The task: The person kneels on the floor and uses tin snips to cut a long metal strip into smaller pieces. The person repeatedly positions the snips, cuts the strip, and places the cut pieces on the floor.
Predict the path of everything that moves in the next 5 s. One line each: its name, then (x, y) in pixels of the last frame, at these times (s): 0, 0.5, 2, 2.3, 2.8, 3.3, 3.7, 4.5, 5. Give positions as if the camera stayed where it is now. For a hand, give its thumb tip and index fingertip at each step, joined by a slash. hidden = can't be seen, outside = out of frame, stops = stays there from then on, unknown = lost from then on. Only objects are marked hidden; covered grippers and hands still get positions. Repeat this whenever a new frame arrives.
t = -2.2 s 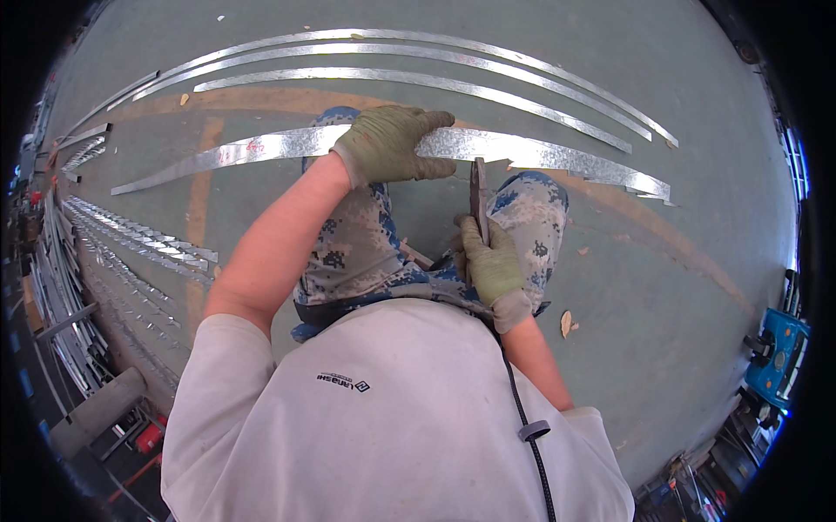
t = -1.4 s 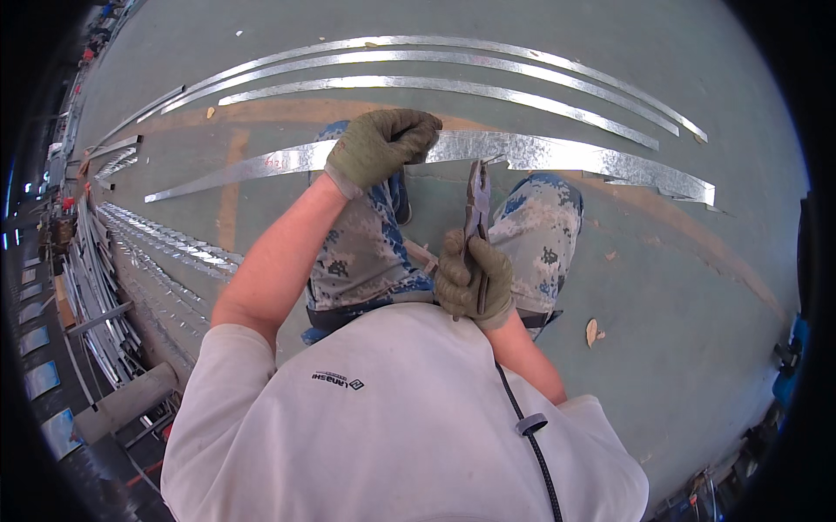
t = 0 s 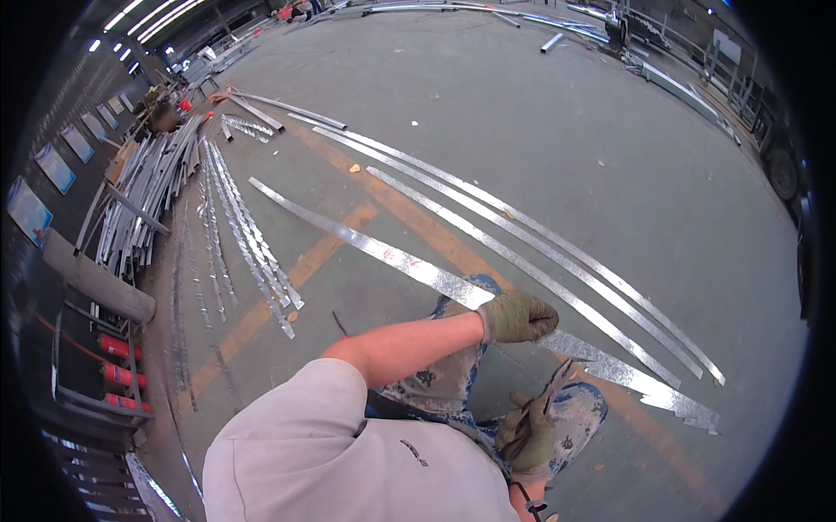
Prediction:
plier-style metal snips: (547, 393) (548, 395) (601, 412) (596, 417) (552, 448) (559, 408) (545, 399) (545, 394) (542, 391)
left hand: (550, 332)/(551, 322) (558, 341)/(551, 326) (550, 348)/(538, 324) (540, 346)/(546, 316) (525, 336)/(539, 312) (519, 331)/(536, 306) stops
right hand: (543, 402)/(516, 399) (542, 399)/(519, 403) (602, 415)/(578, 409) (602, 420)/(581, 411) (576, 425)/(560, 417) (546, 414)/(538, 411) (531, 409)/(531, 407) (529, 399)/(532, 400) (524, 397)/(515, 401)

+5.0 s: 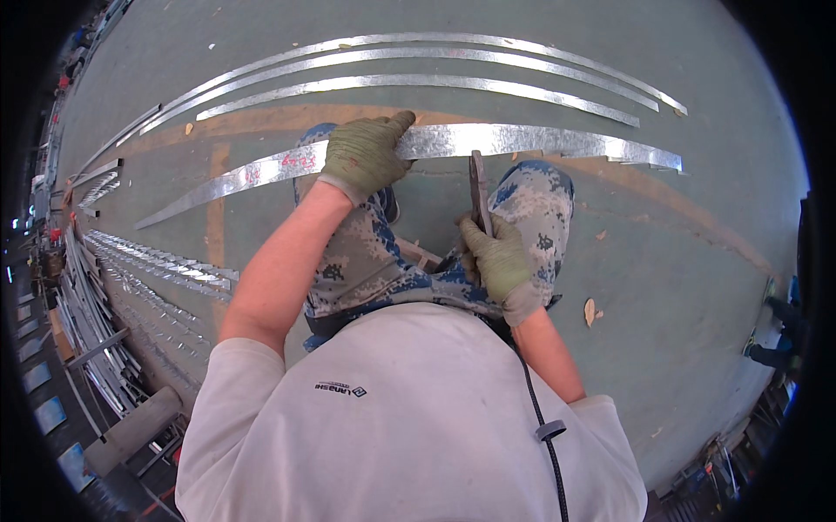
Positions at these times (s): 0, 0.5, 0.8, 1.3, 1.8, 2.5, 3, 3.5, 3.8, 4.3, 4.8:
plier-style metal snips: (479, 201) (471, 206) (477, 202) (473, 204) (472, 205) (467, 220) (463, 204) (466, 202) (460, 205) stops
right hand: (461, 221)/(457, 228) (467, 216)/(441, 220) (469, 213)/(452, 215) (465, 214)/(444, 215) (477, 213)/(444, 228) (457, 234)/(439, 232) (450, 220)/(448, 216) (448, 214)/(450, 221) (441, 219)/(438, 229) (458, 224)/(435, 229) (451, 212)/(430, 226)

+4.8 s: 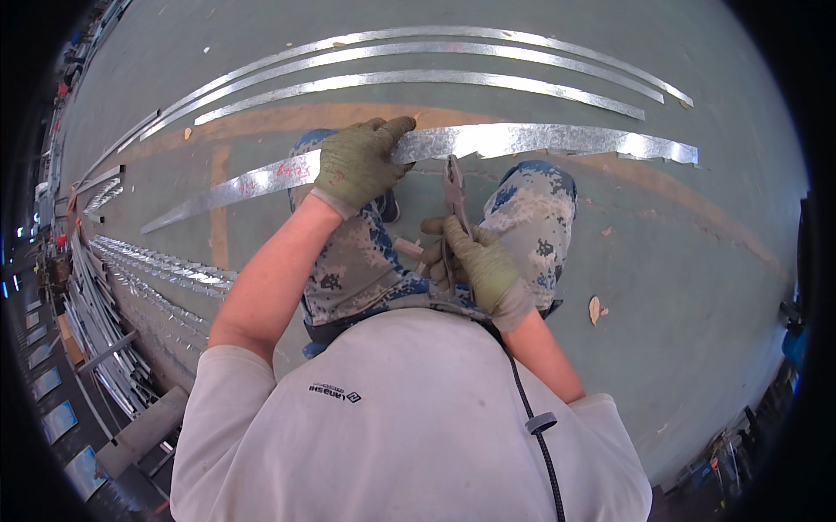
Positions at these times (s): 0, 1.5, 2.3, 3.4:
long notched galvanized metal strip: (362, 154) (372, 153) (351, 152) (314, 156)
plier-style metal snips: (455, 213) (450, 213) (459, 210) (538, 180)
left hand: (403, 164)/(409, 123) (403, 162)/(410, 128) (397, 157)/(396, 117) (346, 165)/(328, 145)
right hand: (448, 220)/(427, 233) (444, 230)/(408, 232) (442, 236)/(423, 220) (514, 199)/(488, 165)

